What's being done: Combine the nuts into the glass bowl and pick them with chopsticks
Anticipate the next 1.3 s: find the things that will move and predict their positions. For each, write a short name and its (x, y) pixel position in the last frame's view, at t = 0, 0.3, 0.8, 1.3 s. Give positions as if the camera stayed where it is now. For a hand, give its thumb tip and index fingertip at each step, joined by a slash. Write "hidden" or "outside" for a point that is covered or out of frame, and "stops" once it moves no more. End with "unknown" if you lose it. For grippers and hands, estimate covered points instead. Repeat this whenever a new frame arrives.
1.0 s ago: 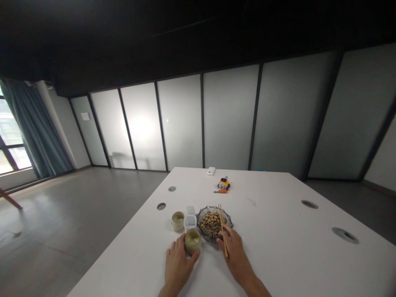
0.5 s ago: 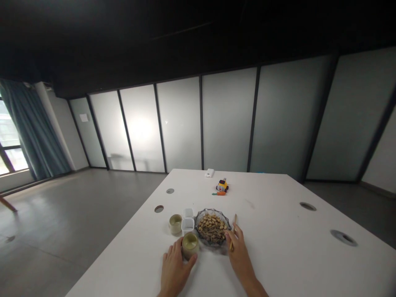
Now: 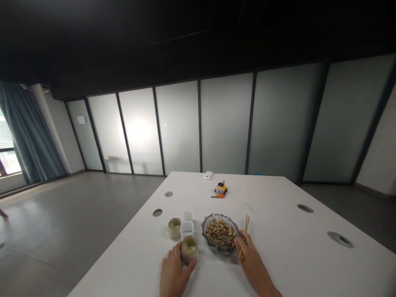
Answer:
glass bowl of nuts: (220, 233) (241, 242) (244, 239) (245, 240)
green ceramic cup: (189, 249) (189, 249) (203, 245) (211, 232)
pair of wooden chopsticks: (244, 235) (270, 242) (272, 239) (269, 236)
left hand: (189, 261)/(183, 245) (190, 261)/(183, 244) (204, 257)/(196, 240) (212, 240)/(204, 229)
right hand: (236, 242)/(232, 241) (261, 248)/(256, 248) (263, 246)/(258, 239) (261, 249)/(255, 236)

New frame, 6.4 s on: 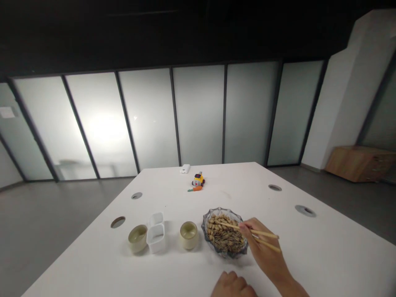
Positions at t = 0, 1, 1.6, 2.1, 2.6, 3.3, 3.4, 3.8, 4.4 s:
pair of wooden chopsticks: (247, 232) (248, 231) (244, 237) (241, 238) (250, 230) (250, 221) (251, 221) (260, 229) (251, 242)
right hand: (241, 224)/(239, 232) (241, 223)/(238, 227) (235, 232)/(233, 237) (232, 233)/(229, 238) (243, 220)/(240, 224) (255, 213)/(256, 217) (256, 213)/(256, 217) (248, 217)/(246, 222) (240, 229)/(240, 240)

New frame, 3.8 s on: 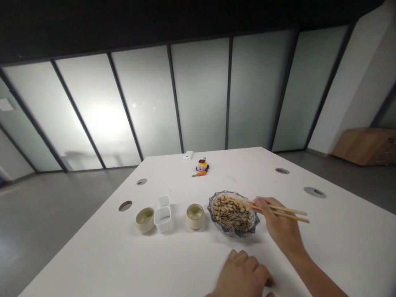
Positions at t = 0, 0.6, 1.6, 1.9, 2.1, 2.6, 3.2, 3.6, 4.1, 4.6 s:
pair of wooden chopsticks: (267, 209) (259, 221) (252, 220) (253, 219) (260, 216) (269, 206) (257, 207) (253, 226) (261, 219) (250, 226)
peanut in shell: hidden hidden hidden hidden (221, 199) (218, 193) (209, 198) (203, 205) (197, 216) (197, 216)
right hand: (256, 198)/(253, 203) (248, 209)/(247, 220) (242, 213)/(239, 219) (245, 212)/(240, 216) (251, 207)/(247, 212) (268, 194)/(263, 202) (265, 196)/(262, 203) (245, 216)/(237, 219) (252, 209)/(245, 213) (240, 219)/(237, 224)

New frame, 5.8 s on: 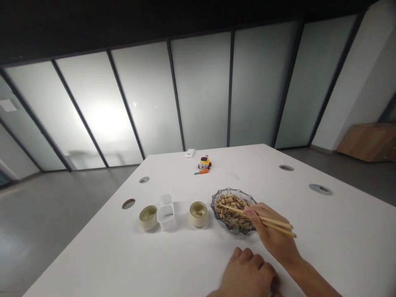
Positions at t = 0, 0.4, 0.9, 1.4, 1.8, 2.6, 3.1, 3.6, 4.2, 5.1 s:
pair of wooden chopsticks: (256, 218) (267, 206) (258, 210) (258, 220) (254, 211) (251, 221) (249, 230) (264, 214) (259, 215) (258, 216)
peanut in shell: (220, 205) (219, 197) (218, 210) (219, 235) (211, 210) (202, 207) (202, 210) hidden hidden hidden
left hand: outside/(270, 282) outside/(272, 282) outside/(275, 283) outside/(277, 284) outside/(277, 283) outside/(275, 281) outside/(281, 272) outside/(274, 285) outside/(274, 285) outside/(277, 284)
right hand: (248, 210)/(244, 215) (265, 194)/(264, 202) (266, 197)/(267, 203) (270, 198)/(271, 210) (265, 198)/(264, 204) (244, 211)/(239, 215) (238, 220)/(233, 225) (253, 203)/(250, 209) (248, 208)/(244, 212) (272, 199)/(269, 208)

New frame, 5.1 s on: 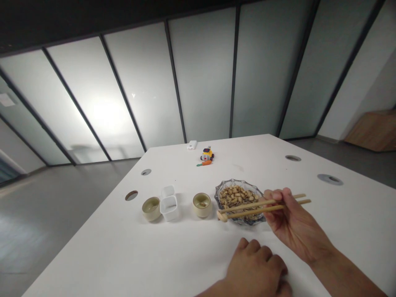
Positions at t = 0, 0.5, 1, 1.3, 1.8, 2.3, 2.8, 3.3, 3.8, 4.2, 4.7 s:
pair of wooden chopsticks: (265, 207) (278, 193) (267, 213) (252, 230) (272, 206) (268, 204) (274, 194) (276, 195) (278, 204) (271, 202) (277, 200)
peanut in shell: (222, 216) (219, 189) (210, 193) (203, 203) hidden hidden hidden hidden hidden hidden hidden
left hand: (293, 294)/(280, 271) (292, 293)/(277, 272) (291, 294)/(281, 271) (292, 289)/(287, 258) (290, 292)/(276, 272) (291, 293)/(276, 273) (293, 293)/(279, 272) (291, 294)/(280, 272) (290, 293)/(277, 273) stops
right hand: (281, 189)/(277, 199) (286, 182)/(280, 190) (254, 203)/(248, 207) (240, 224)/(234, 224) (259, 197)/(254, 201) (257, 196)/(252, 200) (279, 183)/(274, 190) (284, 185)/(277, 192) (263, 195)/(258, 199) (259, 196)/(255, 199) (262, 190)/(259, 196)

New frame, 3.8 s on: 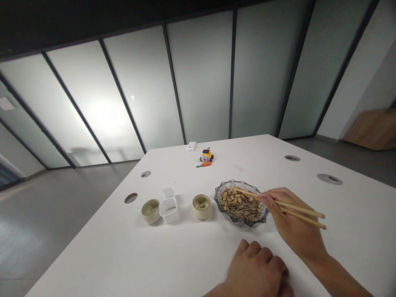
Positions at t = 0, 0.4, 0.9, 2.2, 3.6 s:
pair of wooden chopsticks: (278, 205) (272, 203) (277, 201) (269, 204) (261, 204)
peanut in shell: hidden hidden (230, 191) (215, 211) (205, 199)
right hand: (263, 196)/(258, 200) (259, 197)/(255, 201) (262, 191)/(259, 197) (284, 190)/(280, 200) (259, 194)/(256, 200)

